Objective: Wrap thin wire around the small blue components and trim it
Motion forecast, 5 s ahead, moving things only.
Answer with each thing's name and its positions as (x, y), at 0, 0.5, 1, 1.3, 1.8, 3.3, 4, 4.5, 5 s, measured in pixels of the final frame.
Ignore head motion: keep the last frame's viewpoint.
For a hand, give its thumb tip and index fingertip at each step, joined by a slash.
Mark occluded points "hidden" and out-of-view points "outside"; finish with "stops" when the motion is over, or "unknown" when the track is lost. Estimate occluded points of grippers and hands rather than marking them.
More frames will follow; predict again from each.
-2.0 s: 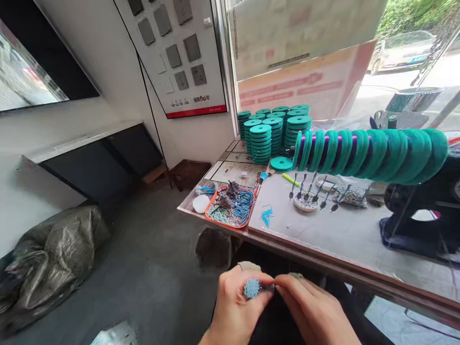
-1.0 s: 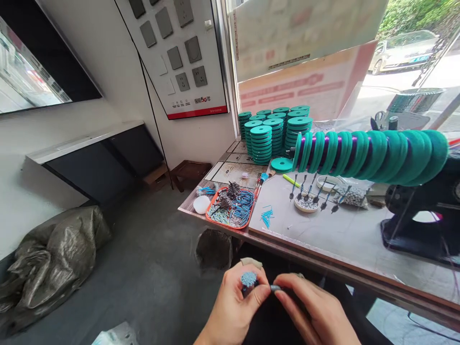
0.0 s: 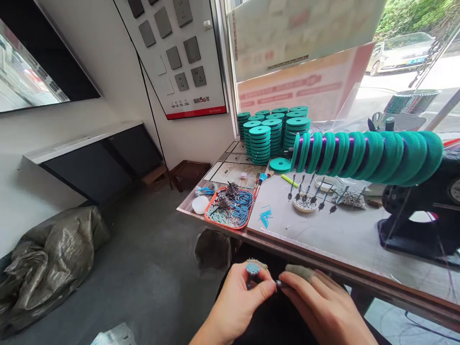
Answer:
bundle of small blue components: (252, 269) (226, 271) (230, 271) hidden hidden (226, 277) (227, 278) (227, 279) (229, 271)
bristly bundle of black components: (231, 192) (231, 192) (231, 192) (228, 183) (223, 170) (238, 263) (241, 264) (238, 268) (246, 263)
thin wire: hidden (272, 290) hidden hidden hidden (263, 281) hidden hidden (258, 287)
left hand: (278, 282)/(271, 287) (260, 289)/(253, 304) (258, 270)/(254, 288) (245, 190)/(245, 187) (227, 172)/(225, 173) (253, 265)/(246, 271) (255, 268)/(252, 275) (259, 270)/(254, 274) (259, 276)/(252, 279)
right hand: (290, 285)/(281, 280) (307, 284)/(284, 278) (267, 287)/(264, 297) (273, 278)/(272, 284) (278, 282)/(275, 288) (278, 290)/(272, 288) (280, 289)/(268, 284) (282, 282)/(276, 283) (271, 292)/(266, 298)

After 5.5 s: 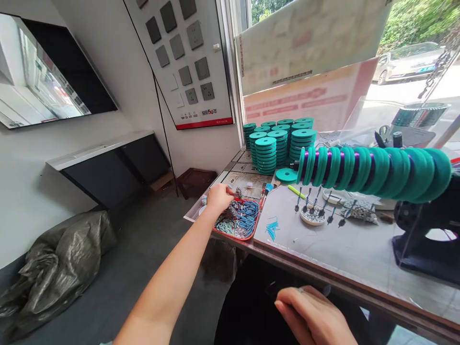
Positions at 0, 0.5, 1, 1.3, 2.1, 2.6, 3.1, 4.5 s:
bundle of small blue components: (246, 274) (256, 267) (259, 279) (258, 278) (248, 277) (247, 274) (220, 263) (339, 268)
left hand: (229, 178)/(228, 178) (271, 275)/(262, 285) (273, 288)/(266, 293) (272, 287)/(266, 292) (257, 273)/(262, 293) (256, 272)/(262, 296) (237, 269)/(234, 268) (377, 283)/(374, 270)
right hand: (279, 301)/(281, 313) (290, 305)/(281, 307) (284, 304)/(277, 311) (284, 304)/(278, 310) (275, 308)/(284, 336) (274, 307)/(277, 332) (294, 312)/(292, 330) unknown

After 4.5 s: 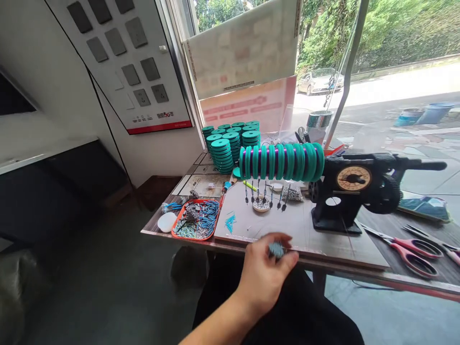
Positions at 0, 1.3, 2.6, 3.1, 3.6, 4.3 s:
bundle of small blue components: (276, 250) (211, 317) hidden hidden hidden (224, 291)
left hand: (299, 254)/(297, 245) (233, 324)/(226, 331) (164, 223)/(162, 217) unknown

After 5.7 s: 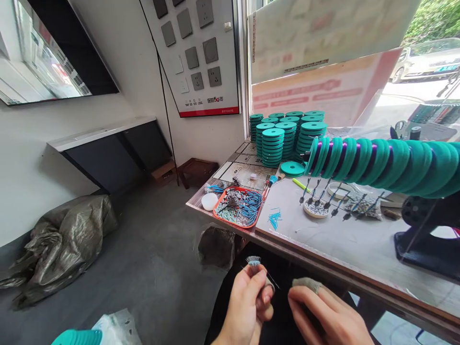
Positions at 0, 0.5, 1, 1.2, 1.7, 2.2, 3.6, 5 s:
bundle of small blue components: (254, 263) (251, 266) (251, 266) (246, 269) (252, 267) (250, 267) (262, 282) (248, 265)
left hand: (268, 268)/(263, 272) (266, 267)/(258, 274) (265, 268)/(259, 273) (260, 263)/(254, 274) (262, 266)/(259, 272) (265, 269)/(260, 275) (275, 279)/(270, 301) (265, 270)/(260, 274)

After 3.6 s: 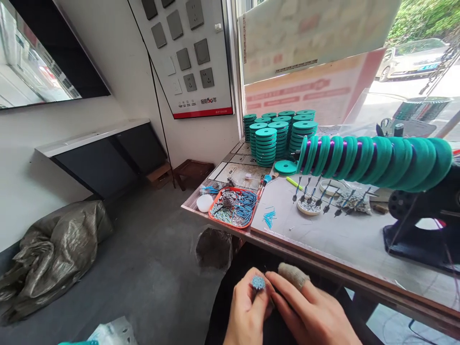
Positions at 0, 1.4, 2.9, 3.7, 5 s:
bundle of small blue components: (258, 283) (245, 266) (191, 241) hidden (234, 261)
left hand: (270, 279)/(266, 301) (261, 271)/(257, 274) (208, 231)/(221, 249) (233, 205)/(233, 206) (261, 270)/(255, 258)
right hand: (283, 295)/(270, 278) (278, 299)/(277, 309) (278, 296)/(283, 324) (280, 296)/(277, 306) (281, 296)/(273, 302)

